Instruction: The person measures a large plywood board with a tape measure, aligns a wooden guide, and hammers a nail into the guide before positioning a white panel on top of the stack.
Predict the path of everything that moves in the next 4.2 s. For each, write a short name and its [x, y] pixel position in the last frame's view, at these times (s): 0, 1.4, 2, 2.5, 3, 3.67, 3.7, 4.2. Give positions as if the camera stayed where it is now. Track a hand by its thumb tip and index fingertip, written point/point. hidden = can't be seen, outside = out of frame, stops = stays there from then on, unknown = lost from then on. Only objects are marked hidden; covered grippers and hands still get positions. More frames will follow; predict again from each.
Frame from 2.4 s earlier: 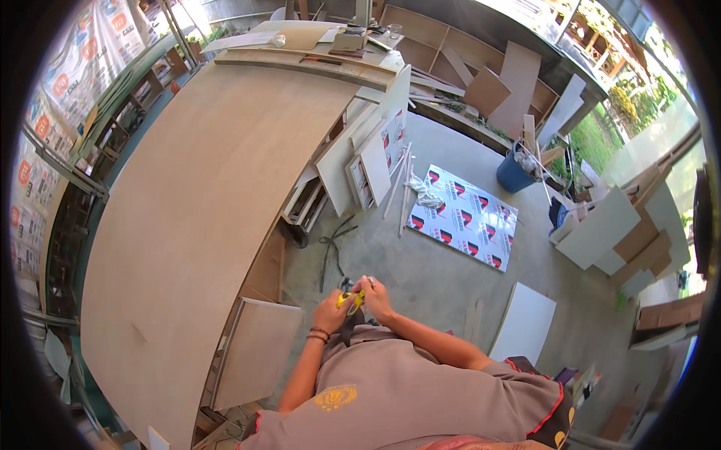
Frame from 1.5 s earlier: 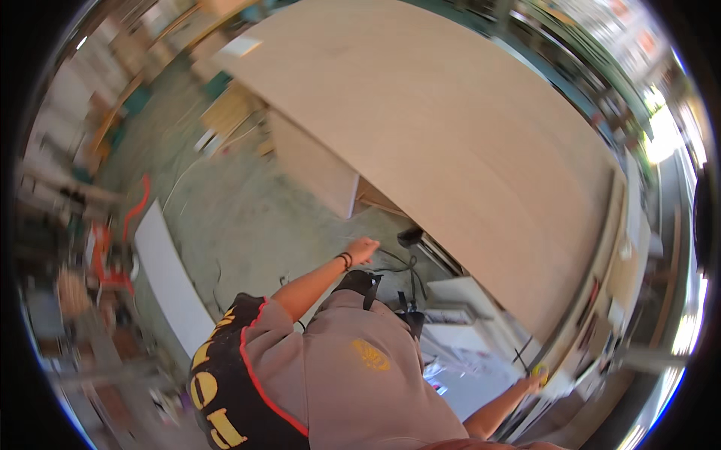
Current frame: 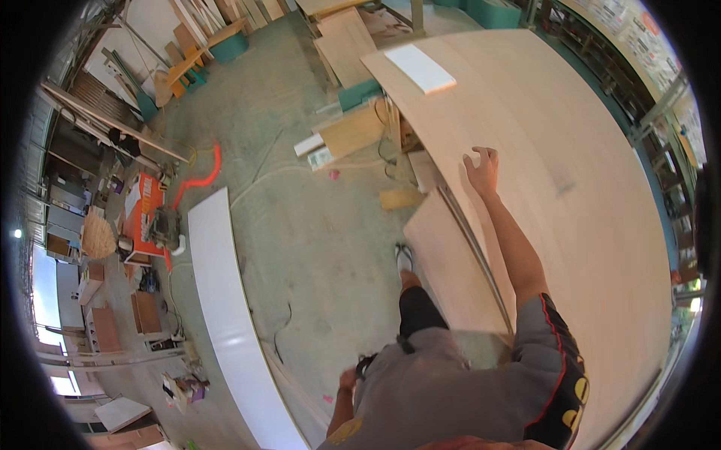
small white rectangular board: [420, 67] [442, 147] [412, 256] [429, 267] stops
left hand: [355, 370]/[356, 370] [301, 287]/[302, 289] [317, 365]/[321, 369] [373, 399]/[375, 401] [390, 416]/[406, 427] outside outside outside
right hand: [468, 158]/[476, 149] [446, 172]/[470, 170] [425, 250]/[426, 242] [442, 258]/[441, 254] [396, 263]/[397, 257] [323, 402]/[325, 396] [324, 405]/[326, 399] outside

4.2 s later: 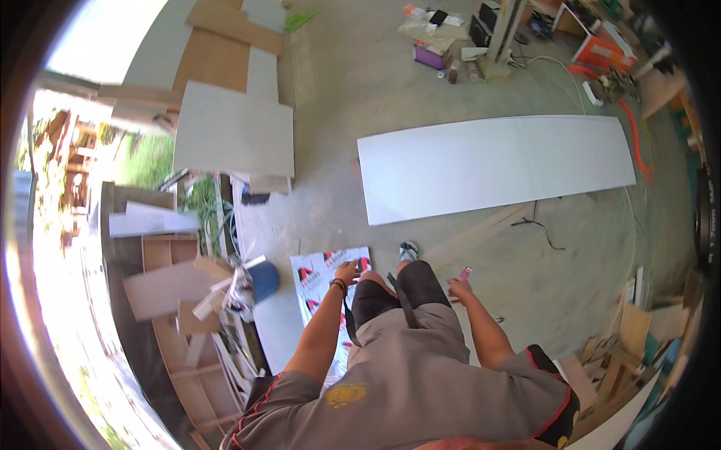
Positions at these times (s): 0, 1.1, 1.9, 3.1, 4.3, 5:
long glossy white panel: [513, 160] [450, 171] [462, 168] [546, 289] [597, 320] [606, 317]
left hand: [355, 260]/[356, 264] [367, 146]/[363, 135] [370, 137]/[359, 138] [425, 282]/[395, 304] [557, 258]/[544, 274] [579, 253]/[562, 263]
right hand: [447, 281]/[448, 287] [384, 216]/[387, 232] [386, 224]/[385, 233] [429, 400]/[430, 386] outside outside

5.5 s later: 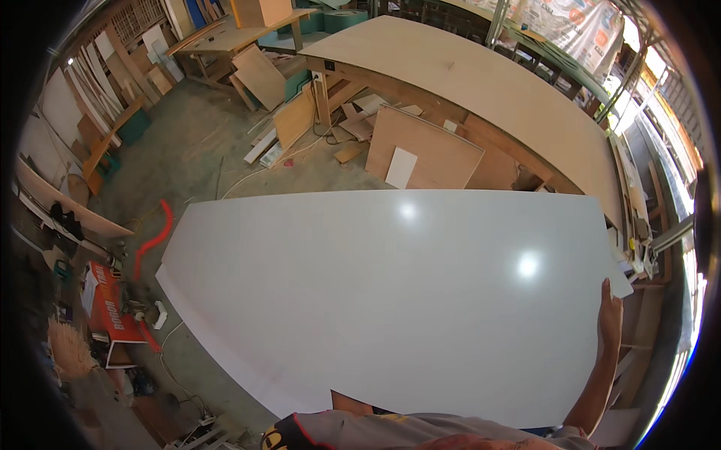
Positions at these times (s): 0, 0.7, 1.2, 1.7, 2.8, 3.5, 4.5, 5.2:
long glossy white panel: [389, 292] [420, 298] [480, 329] [522, 300] [462, 132] [446, 95] [460, 96] [458, 109]
left hand: [343, 361]/[357, 355] [354, 354]/[364, 340] [376, 350]/[388, 335] [378, 316]/[388, 311] [385, 158]/[394, 168] [455, 123]/[448, 114] [489, 183]/[481, 163] [542, 303]/[534, 305]
right hand: [607, 283]/[606, 292] [586, 382]/[573, 403] outside [551, 449]/outside [551, 245]/[535, 266] [505, 193]/[496, 206] [602, 275]/[599, 282] [628, 241]/[632, 248]

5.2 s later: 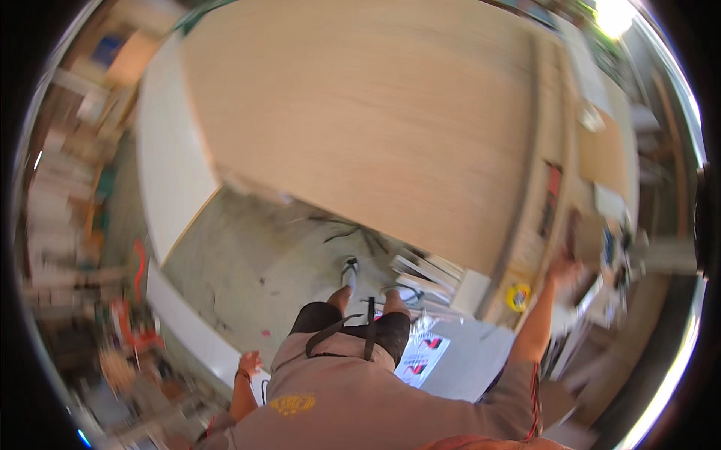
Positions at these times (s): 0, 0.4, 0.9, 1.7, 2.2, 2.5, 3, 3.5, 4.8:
long glossy white panel: [167, 146] [167, 146] [167, 146] [174, 175] [168, 179] [165, 181] [169, 172] [173, 167] [169, 141]
wooden sanding block: [588, 238] [598, 249] [368, 276] [204, 170] [172, 205] [149, 259] [157, 245] [188, 213] [260, 284]
left hand: [261, 350]/[261, 347] [276, 348]/[280, 353] [214, 309]/[216, 307] [170, 209]/[167, 199] unknown
right hand: [567, 252]/[578, 266] [573, 253]/[580, 261] [434, 272]/[438, 256] [227, 173]/[242, 157] [200, 207]/[200, 195] [165, 274]/[166, 261] [178, 243]/[190, 242] [206, 207]/[219, 204] [282, 285]/[288, 280]

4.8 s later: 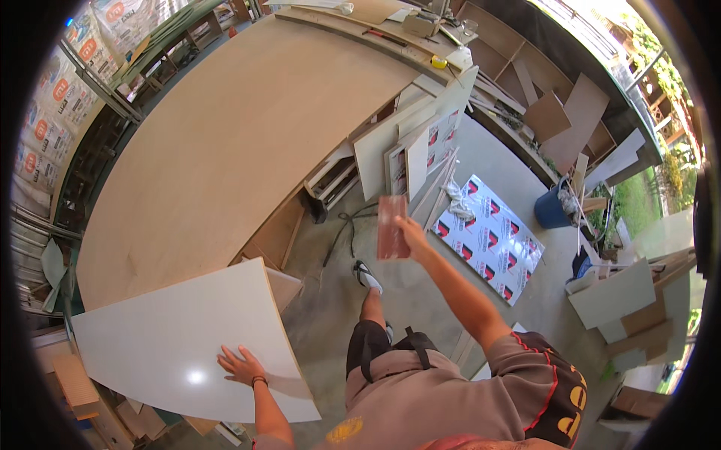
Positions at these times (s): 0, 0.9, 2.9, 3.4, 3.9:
long glossy white panel: [175, 349] [168, 347] [164, 377] [132, 382] [127, 387]
wooden sanding block: [392, 227] [402, 22] stops
left hand: [240, 349]/[222, 349] [373, 328]/[370, 342] unknown
right hand: [397, 219]/[391, 222] [402, 54]/[403, 58] [277, 356]/[289, 342] [259, 402]/[270, 396] [234, 404]/[249, 406]

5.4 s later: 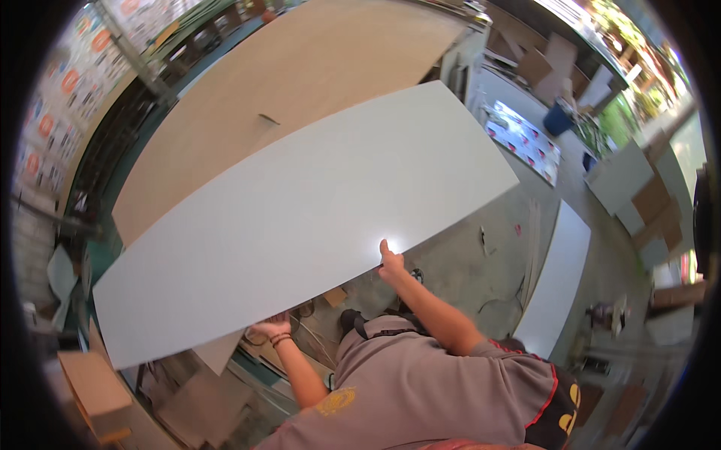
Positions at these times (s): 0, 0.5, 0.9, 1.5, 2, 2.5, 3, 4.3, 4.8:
long glossy white panel: [304, 219] [358, 189] [396, 158] [423, 115] [425, 94] [416, 94] [407, 97] [390, 106] [386, 104]
left hand: [253, 318]/[263, 305] [305, 293]/[314, 290] [301, 292]/[306, 286] [386, 233]/[381, 230] [410, 203]/[403, 201] [418, 190]/[415, 185] [415, 221]/[401, 234] [413, 212]/[403, 229] [404, 211]/[398, 214]
right hand: [383, 240]/[380, 247] [441, 205]/[434, 215] [475, 154]/[469, 163] [490, 103]/[487, 111] [490, 81]/[488, 88] [475, 91]/[470, 99] [469, 84]/[466, 96] [465, 80]/[460, 85] [464, 74]/[457, 81]

